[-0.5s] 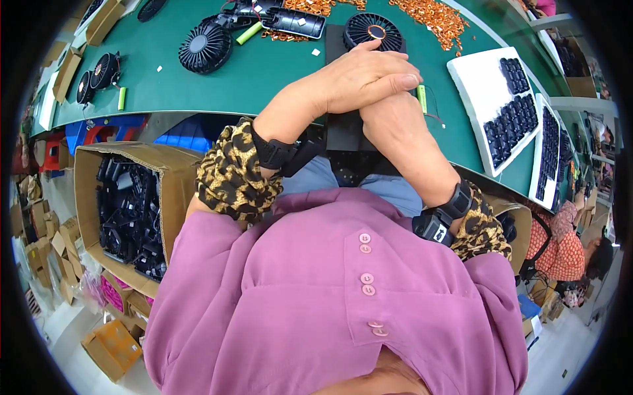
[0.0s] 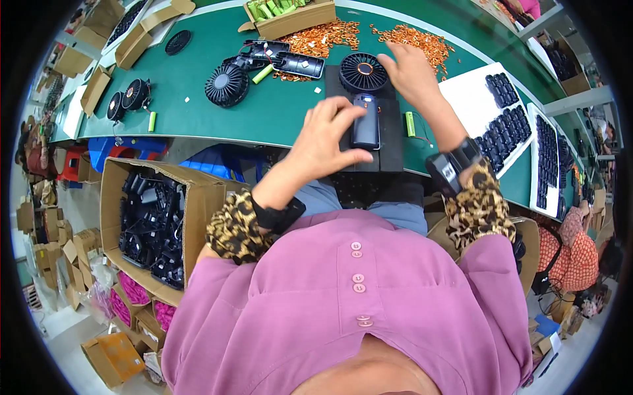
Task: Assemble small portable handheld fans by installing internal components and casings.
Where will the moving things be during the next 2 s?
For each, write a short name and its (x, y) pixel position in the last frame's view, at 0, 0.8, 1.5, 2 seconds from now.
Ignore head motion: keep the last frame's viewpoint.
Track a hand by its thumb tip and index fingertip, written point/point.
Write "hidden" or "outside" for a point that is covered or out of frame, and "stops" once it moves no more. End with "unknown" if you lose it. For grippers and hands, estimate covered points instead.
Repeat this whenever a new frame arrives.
left hand: (366, 156)/(362, 112) (356, 150)/(365, 114) (342, 79)/(343, 58) (375, 63)/(376, 48)
right hand: (384, 54)/(388, 44) (395, 100)/(387, 87) (368, 85)/(360, 68) (356, 81)/(358, 56)

